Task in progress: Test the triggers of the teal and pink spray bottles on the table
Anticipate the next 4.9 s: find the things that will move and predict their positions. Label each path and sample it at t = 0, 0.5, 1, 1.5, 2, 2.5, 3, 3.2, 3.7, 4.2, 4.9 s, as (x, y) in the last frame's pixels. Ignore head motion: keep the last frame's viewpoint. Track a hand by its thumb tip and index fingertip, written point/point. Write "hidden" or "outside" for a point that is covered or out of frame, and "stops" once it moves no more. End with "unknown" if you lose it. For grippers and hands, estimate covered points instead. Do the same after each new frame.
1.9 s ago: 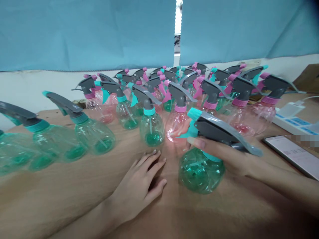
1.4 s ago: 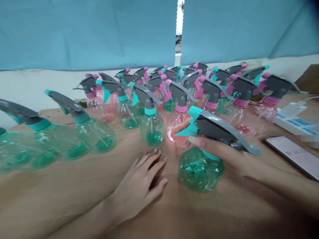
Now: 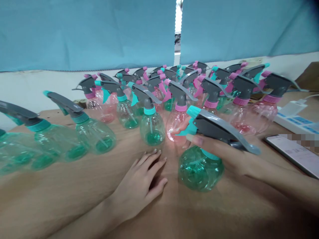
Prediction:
teal spray bottle: (204, 156) (207, 156) (207, 158) (206, 159) (165, 155) (121, 140) (122, 130) (122, 129) (121, 125) stops
teal spray bottle: (151, 119) (151, 119) (151, 119) (151, 119) (151, 119) (151, 119) (151, 119) (151, 119) (151, 119) (148, 124) (172, 175)
left hand: (164, 178)/(167, 160) (164, 178)/(167, 160) (164, 176)/(166, 158) (162, 179)/(163, 162) (131, 198)/(137, 179) (108, 206)/(117, 193) (106, 208)/(115, 192) (105, 205)/(114, 190) (105, 202)/(114, 188) (103, 199)/(112, 186) (171, 203)/(156, 160)
right hand: (192, 140)/(182, 139) (190, 140)/(184, 142) (186, 144)/(189, 141) (199, 171)/(198, 141) (154, 169)/(169, 153) (107, 149)/(123, 129) (111, 135)/(124, 117) (111, 134)/(124, 114) (151, 136)/(154, 128) (140, 125)/(154, 110) (159, 195)/(165, 153)

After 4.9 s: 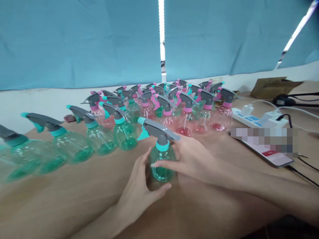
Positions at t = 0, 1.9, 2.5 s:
teal spray bottle: (162, 154) (179, 144) (178, 143)
left hand: (164, 180)/(152, 150) (159, 167)/(160, 154) (159, 166)/(160, 154)
right hand: (154, 164)/(157, 143) (168, 134)/(173, 133) (167, 132)/(164, 131)

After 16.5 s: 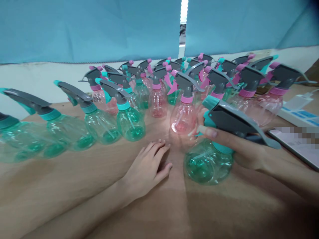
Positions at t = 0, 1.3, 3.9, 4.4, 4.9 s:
teal spray bottle: hidden hidden hidden (211, 145) (198, 144)
left hand: (170, 164)/(171, 148) (169, 164)/(170, 147) (170, 164)/(171, 149) (171, 165)/(170, 150) (165, 168)/(165, 155)

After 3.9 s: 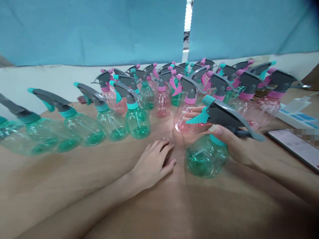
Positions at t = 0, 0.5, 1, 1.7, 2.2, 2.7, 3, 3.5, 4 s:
teal spray bottle: hidden (212, 141) (200, 141) (162, 118) (160, 114) stops
pink spray bottle: (188, 109) (188, 109) (188, 109) (188, 109) (188, 109) (188, 109) (188, 109) (187, 108) (195, 119)
left hand: (174, 160)/(174, 146) (175, 161)/(174, 148) (169, 163)/(169, 152) (154, 167)/(157, 154) (153, 167)/(157, 156) (153, 166)/(157, 155) (155, 164)/(159, 152) (168, 158)/(171, 148) (167, 156)/(172, 149)

